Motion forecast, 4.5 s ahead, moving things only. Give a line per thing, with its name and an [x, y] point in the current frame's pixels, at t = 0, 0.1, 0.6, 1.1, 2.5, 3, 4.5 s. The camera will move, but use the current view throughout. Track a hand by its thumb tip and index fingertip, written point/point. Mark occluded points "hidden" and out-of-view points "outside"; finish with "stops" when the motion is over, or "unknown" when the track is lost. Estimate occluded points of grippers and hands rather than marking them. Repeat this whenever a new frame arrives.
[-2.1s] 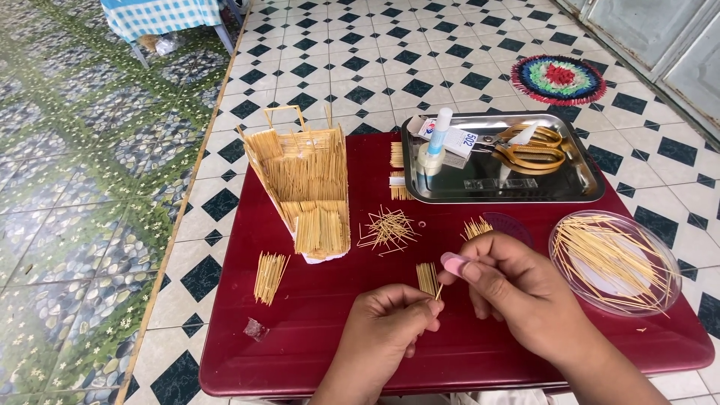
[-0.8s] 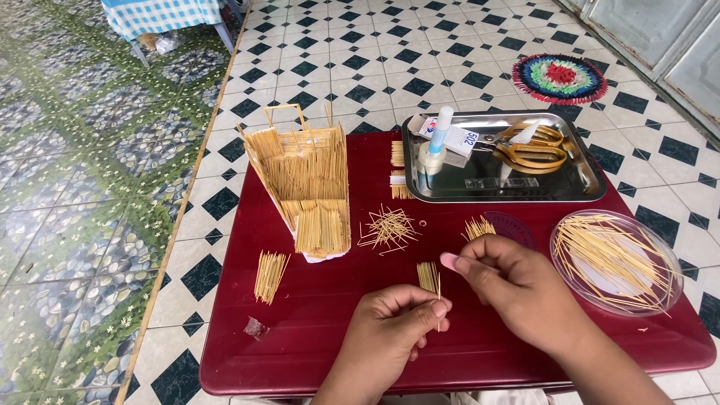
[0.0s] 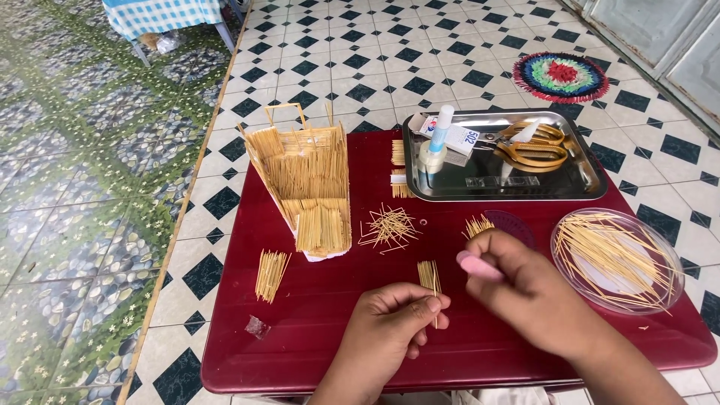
small pink hand tool: [477, 267] [469, 284] [463, 296] [462, 298] [461, 299] [461, 300] [478, 272]
left hand: [436, 304]/[446, 304] [432, 302]/[445, 303] [436, 303]/[443, 310] [436, 302]/[440, 307] [437, 301]/[441, 307] [440, 301]/[440, 307] [414, 276]/[421, 281]
right hand: [479, 287]/[463, 269] [449, 331]/[446, 270] [443, 341]/[428, 267] [441, 341]/[428, 271] [441, 340]/[428, 266] [444, 340]/[430, 272] [466, 275]/[467, 267]

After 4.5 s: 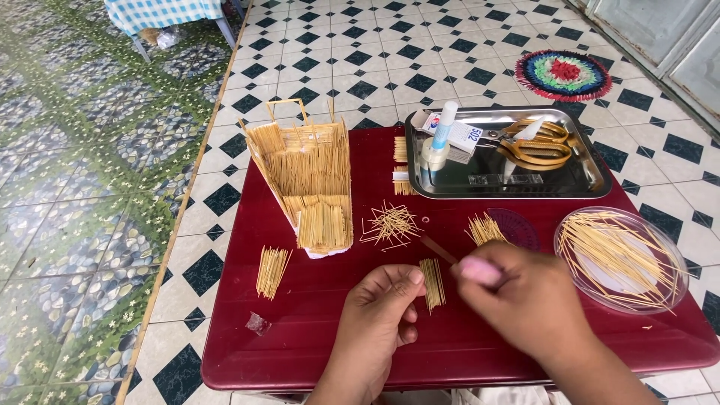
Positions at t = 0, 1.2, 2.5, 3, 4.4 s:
small pink hand tool: [480, 271] [613, 235] [450, 271] [449, 259] [445, 285]
wooden toothpick: hidden hidden [426, 282] [440, 294] [424, 288]
left hand: [415, 275]/[422, 280] [407, 272]/[421, 279] [428, 288]/[433, 292] [443, 310]/[443, 304] [431, 292]/[428, 303]
right hand: [468, 273]/[469, 266] [601, 227]/[629, 250] [456, 275]/[447, 290] [465, 268]/[459, 275] [460, 284]/[446, 295]

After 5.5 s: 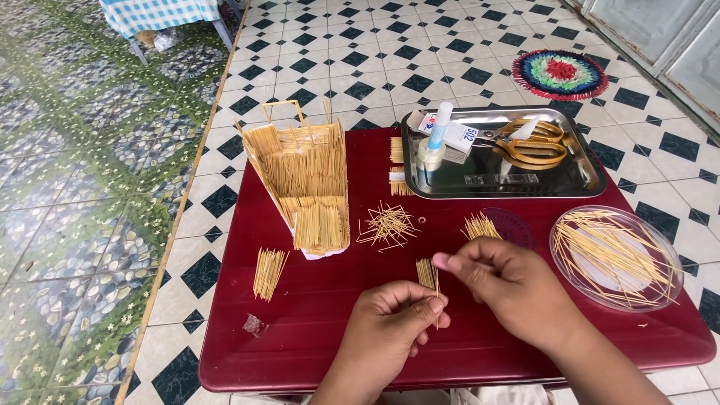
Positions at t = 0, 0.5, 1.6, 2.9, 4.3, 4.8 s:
small pink hand tool: [441, 260] [480, 264] [469, 293] [499, 270] [561, 210] [629, 235]
wooden toothpick: [436, 294] [432, 291] [435, 294] [412, 276] hidden hidden
left hand: [439, 305]/[444, 306] [431, 296]/[439, 301] [434, 300]/[437, 307] [412, 284]/[416, 289] [392, 274]/[397, 261] [392, 275]/[400, 264]
right hand: [452, 268]/[449, 279] [485, 262]/[468, 255] [443, 344]/[428, 271] [467, 313]/[466, 258] [546, 213]/[558, 224] [612, 248]/[633, 266]

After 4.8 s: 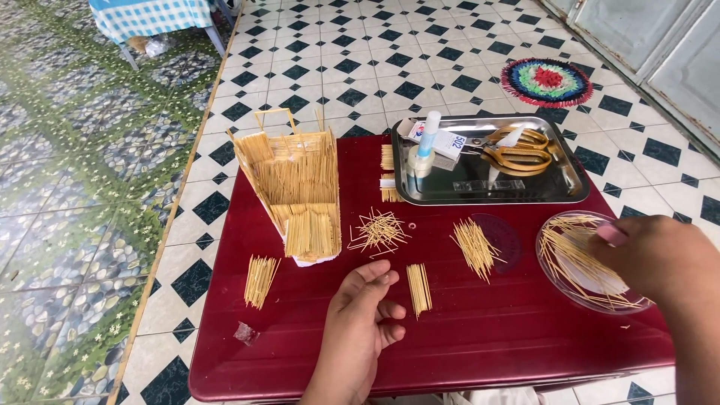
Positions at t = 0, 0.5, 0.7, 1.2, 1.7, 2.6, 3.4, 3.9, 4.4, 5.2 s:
small pink hand tool: [611, 234] [589, 232] [589, 231] [604, 222] [608, 223] [462, 277] [434, 285] [430, 266] [449, 248] [425, 296]
left hand: [381, 278]/[389, 267] [382, 278]/[392, 268] [382, 279]/[392, 269] [386, 280]/[395, 270] [384, 281]/[395, 269] [422, 302]/[428, 303] [428, 311]/[428, 312] [423, 309]/[431, 311] [420, 307]/[427, 311] [430, 316]/[430, 317]
right hand: [595, 247]/[616, 264] [580, 227]/[597, 248] [582, 228]/[599, 245] [590, 237]/[607, 245] [589, 230]/[613, 248] [465, 267]/[442, 268] [445, 286]/[447, 312] [439, 272]/[447, 301] [460, 252]/[440, 264] [435, 299]/[432, 316]

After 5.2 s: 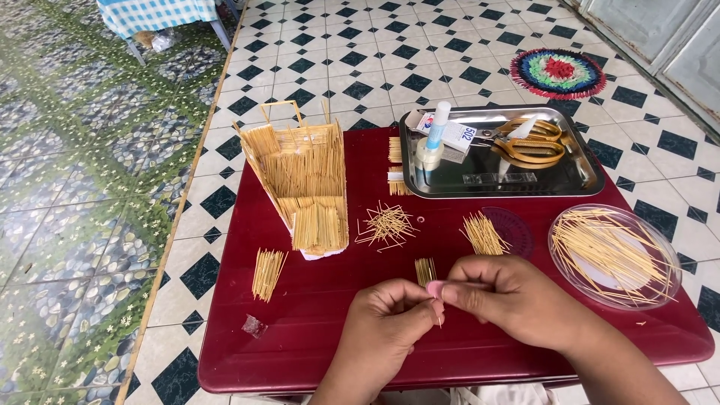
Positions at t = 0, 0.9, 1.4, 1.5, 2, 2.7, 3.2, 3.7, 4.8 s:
small pink hand tool: [435, 289] [433, 290] [472, 278] [467, 282] [460, 289] [461, 288] [467, 286] [473, 291] [410, 233]
wooden toothpick: [436, 299] [433, 297] [431, 290] [431, 290] [432, 291] [432, 293] [431, 298] [426, 282] hidden
left hand: [440, 309]/[440, 310] [439, 304]/[436, 309] [431, 304]/[434, 303] [434, 302]/[434, 303] [434, 299]/[436, 303] [429, 298]/[434, 304] [428, 297]/[432, 303] [419, 288]/[425, 295] [403, 277]/[414, 271]
right hand: [446, 292]/[442, 310] [442, 293]/[445, 316] [445, 325]/[435, 252] [441, 338]/[430, 253] [440, 337]/[423, 267] [443, 337]/[430, 267] [448, 334]/[432, 271] [447, 310]/[437, 284] [411, 236]/[413, 225]

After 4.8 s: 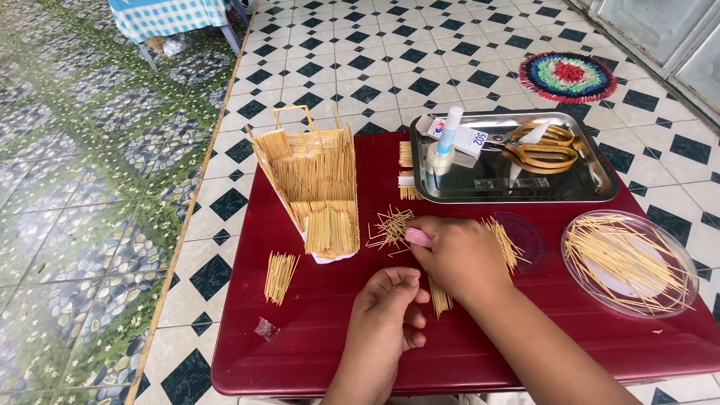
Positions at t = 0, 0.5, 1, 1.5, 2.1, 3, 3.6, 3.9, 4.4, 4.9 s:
small pink hand tool: [417, 237] [635, 229] [606, 228] [602, 226] [602, 226] [599, 222] [552, 223] [483, 261] [448, 290] [440, 289]
left hand: [411, 282]/[422, 276] [410, 278]/[424, 276] [410, 282]/[423, 278] [411, 280]/[425, 278] [412, 281]/[426, 279] [413, 282]/[427, 279] [427, 289]/[438, 287] [447, 301]/[446, 292] [446, 303]/[444, 306] [436, 303]/[444, 307]
right hand: [418, 240]/[420, 230] [623, 247]/[646, 251] [592, 223]/[613, 243] [586, 224]/[610, 244] [586, 228]/[612, 249] [586, 227]/[607, 245] [525, 239]/[514, 239] [456, 274]/[445, 282] [462, 290]/[452, 304] [454, 295]/[450, 304]

